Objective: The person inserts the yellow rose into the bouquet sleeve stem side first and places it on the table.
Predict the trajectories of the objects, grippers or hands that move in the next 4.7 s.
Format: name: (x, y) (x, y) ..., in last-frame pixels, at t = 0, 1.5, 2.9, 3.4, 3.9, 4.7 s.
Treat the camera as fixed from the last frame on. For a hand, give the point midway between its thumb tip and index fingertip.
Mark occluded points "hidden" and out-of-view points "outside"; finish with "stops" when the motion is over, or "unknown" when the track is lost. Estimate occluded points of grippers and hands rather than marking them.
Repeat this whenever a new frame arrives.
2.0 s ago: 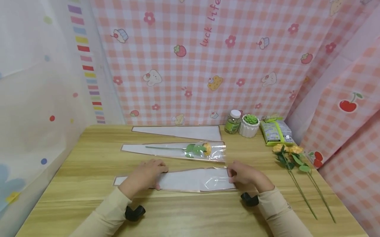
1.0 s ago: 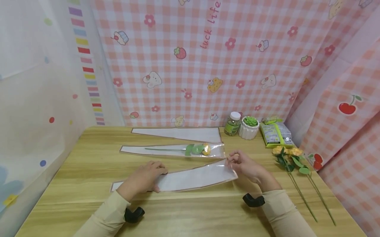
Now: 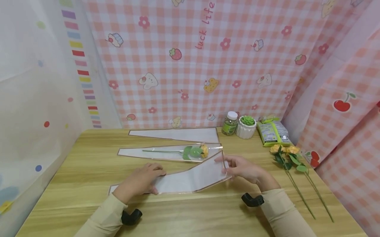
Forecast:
white bouquet sleeve with clear front: (175, 182) (154, 188) (161, 177) (154, 180) (154, 178) (151, 177)
left hand: (163, 179) (212, 181) (207, 175) (205, 173) (205, 173) (203, 169)
right hand: (216, 164) (206, 172) (208, 172) (208, 170) (211, 167) (215, 163)

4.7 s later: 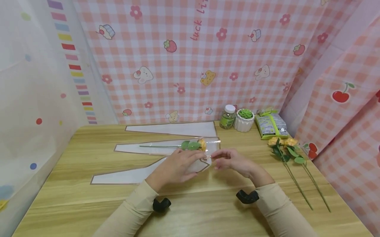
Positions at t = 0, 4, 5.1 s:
yellow rose with leafy stem: (305, 167) (315, 145) (308, 124)
right hand: (212, 157) (309, 144) (298, 124)

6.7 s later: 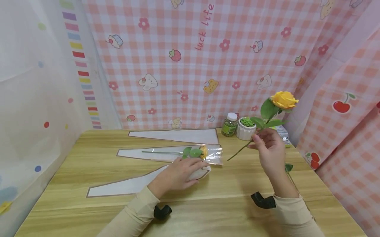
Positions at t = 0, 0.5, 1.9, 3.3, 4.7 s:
yellow rose with leafy stem: (261, 129) (245, 136) (226, 149) (218, 157) (205, 154)
left hand: (202, 171) (203, 170) (200, 165) (203, 165) (198, 156)
right hand: (251, 134) (235, 142) (217, 151) (209, 158) (203, 157)

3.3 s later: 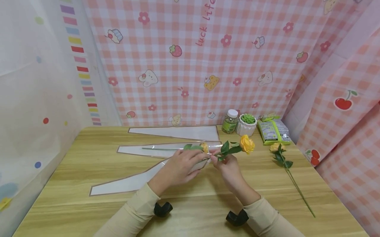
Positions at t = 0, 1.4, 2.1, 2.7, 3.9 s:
white bouquet sleeve with clear front: (148, 176) (143, 178) (142, 177) (143, 178) (142, 170)
yellow rose with leafy stem: (218, 153) (206, 150) (205, 150) (203, 155) (196, 157)
left hand: (203, 161) (198, 153) (198, 153) (200, 158) (197, 153)
right hand: (210, 154) (204, 154) (232, 137) (229, 138) (223, 144)

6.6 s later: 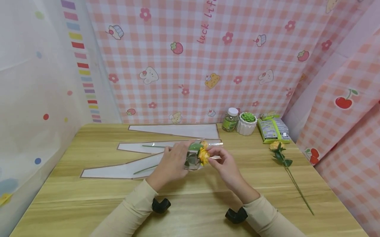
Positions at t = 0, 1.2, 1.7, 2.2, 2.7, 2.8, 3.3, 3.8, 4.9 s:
white bouquet sleeve with clear front: (146, 167) (144, 167) (143, 168) (145, 168) (147, 162) (148, 162) (151, 162) (153, 160) (166, 163)
yellow rose with leafy stem: (177, 161) (175, 164) (172, 164) (173, 163) (179, 157) (177, 158) (167, 162) (176, 159) (177, 164)
left hand: (190, 154) (195, 155) (195, 153) (197, 153) (188, 150) (188, 151) (193, 154) (185, 154) (152, 164)
right hand: (206, 155) (205, 155) (201, 155) (201, 156) (206, 151) (205, 152) (202, 155) (208, 155) (217, 158)

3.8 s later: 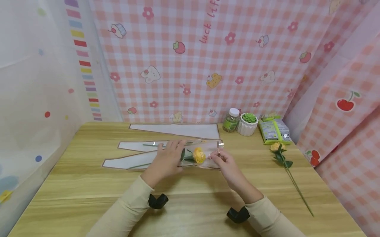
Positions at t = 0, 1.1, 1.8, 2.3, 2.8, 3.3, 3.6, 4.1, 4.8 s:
white bouquet sleeve with clear front: (153, 159) (167, 163) (169, 164) stops
white bouquet sleeve with clear front: (179, 130) (179, 130) (179, 130) (179, 130) (179, 130) (179, 130) (178, 130) (188, 134) (201, 128)
left hand: (185, 153) (153, 163) (152, 164) (151, 162) (152, 163) (153, 162) (154, 162) (154, 162) (175, 138)
right hand: (209, 155) (218, 158) (221, 162) (221, 162) (228, 145) (217, 138) (216, 137) (225, 126) (236, 114)

